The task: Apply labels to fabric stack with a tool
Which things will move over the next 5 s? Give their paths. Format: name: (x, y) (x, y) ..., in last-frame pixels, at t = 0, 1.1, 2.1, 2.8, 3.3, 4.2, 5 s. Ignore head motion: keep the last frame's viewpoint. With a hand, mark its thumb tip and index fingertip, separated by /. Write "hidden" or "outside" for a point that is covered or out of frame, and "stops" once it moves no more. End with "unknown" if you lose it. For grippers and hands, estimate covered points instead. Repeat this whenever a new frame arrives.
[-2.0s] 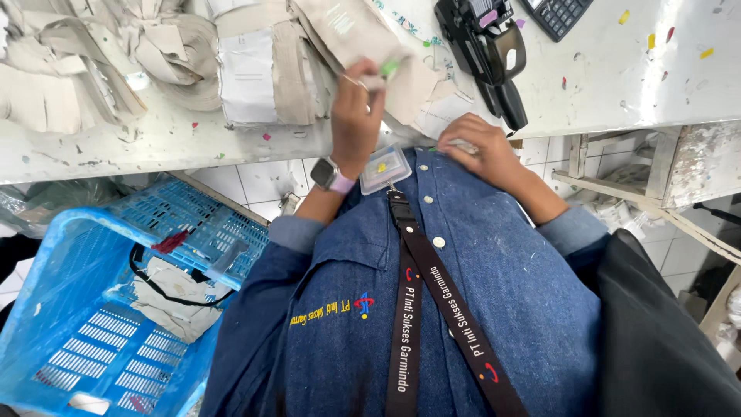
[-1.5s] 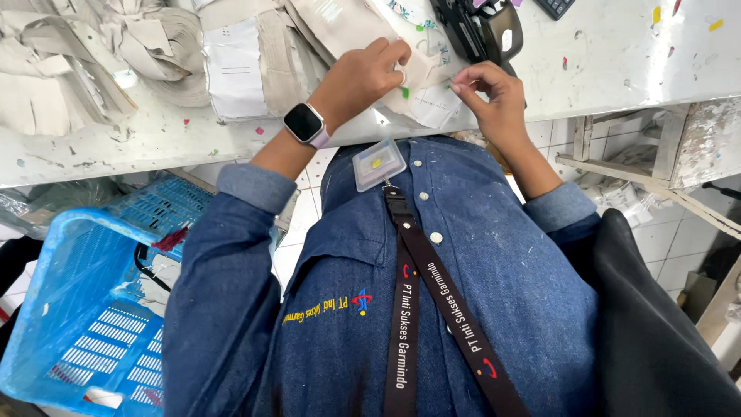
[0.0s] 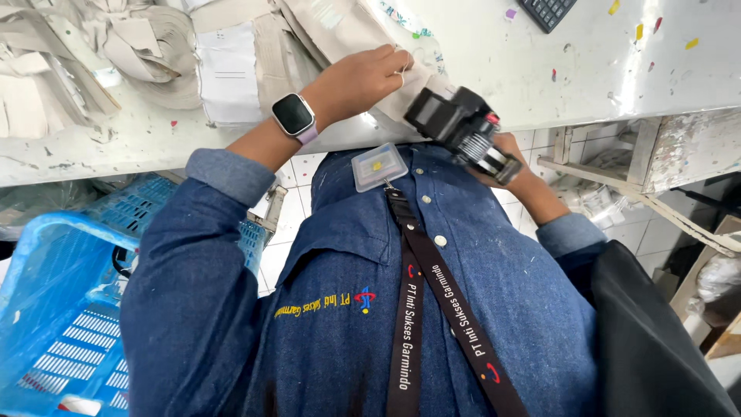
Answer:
black handheld label gun: (463, 130) (461, 122) (466, 48) (460, 56) (460, 48) (465, 134) (453, 124)
stack of beige fabric pieces: (361, 44) (360, 45) (363, 58) (358, 61) (359, 59) (361, 49) (356, 44)
left hand: (386, 76)/(381, 86) (382, 74)/(385, 86) (369, 83)/(379, 90) (379, 92)/(377, 100) (377, 65)/(362, 66) (376, 67)/(382, 83) (381, 69)/(386, 81)
right hand: (466, 164)/(465, 150) (471, 162)/(481, 156) (467, 92)/(495, 77) (405, 112)/(413, 110) (475, 101)/(498, 80) (472, 171)/(486, 165) (474, 163)/(479, 149)

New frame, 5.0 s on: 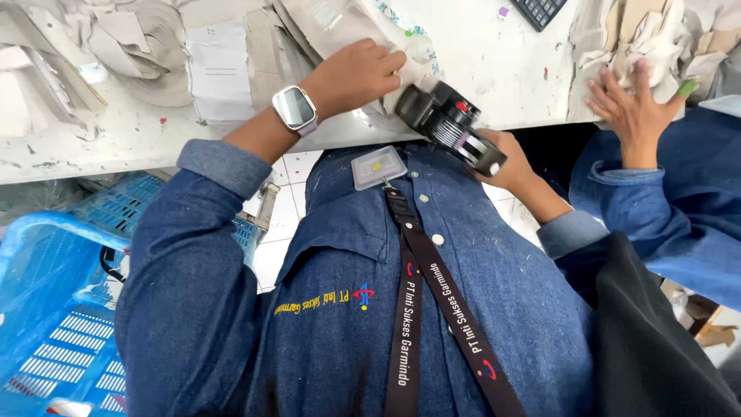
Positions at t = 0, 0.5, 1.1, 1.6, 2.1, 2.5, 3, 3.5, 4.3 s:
black handheld label gun: (449, 123) (470, 138) (467, 131) (457, 123) (470, 132) (472, 130) (470, 133) (470, 127) (533, 153)
left hand: (378, 66)/(383, 79) (377, 64)/(384, 80) (381, 68)/(384, 83) (374, 64)/(387, 78) (376, 66)/(379, 85) (370, 61)/(379, 85) (383, 65)/(384, 86) (391, 67)/(383, 82) (435, 156)/(466, 78)
right hand: (470, 162)/(475, 148) (473, 169)/(487, 161) (476, 167)/(482, 152) (465, 161)/(473, 151) (479, 166)/(485, 153) (481, 165)/(490, 155) (485, 171)/(486, 150) (480, 165)/(485, 147) (556, 221)/(637, 92)

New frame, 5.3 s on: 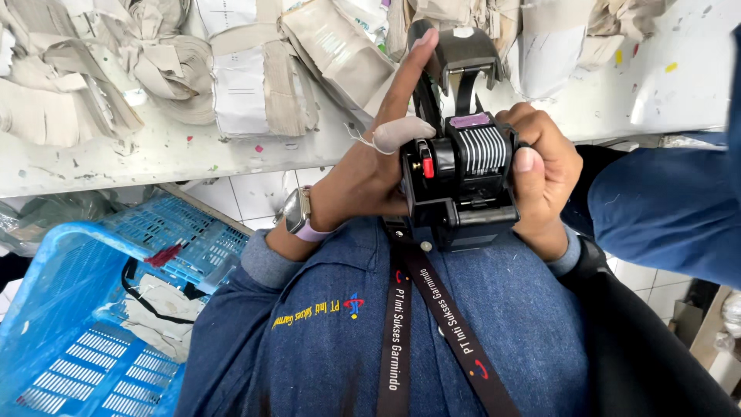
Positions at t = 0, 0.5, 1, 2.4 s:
black handheld label gun: (461, 151) (473, 151) (521, 121) (524, 114)
stack of beige fabric pieces: (342, 60) (342, 60) (342, 60) (394, 72)
left hand: (456, 185)/(441, 112) (465, 182)/(454, 115) (511, 168)/(504, 110) (428, 93)/(427, 96)
right hand: (527, 149)/(514, 163) (540, 134)/(533, 185) (605, 116)/(578, 160) (525, 146)/(554, 129)

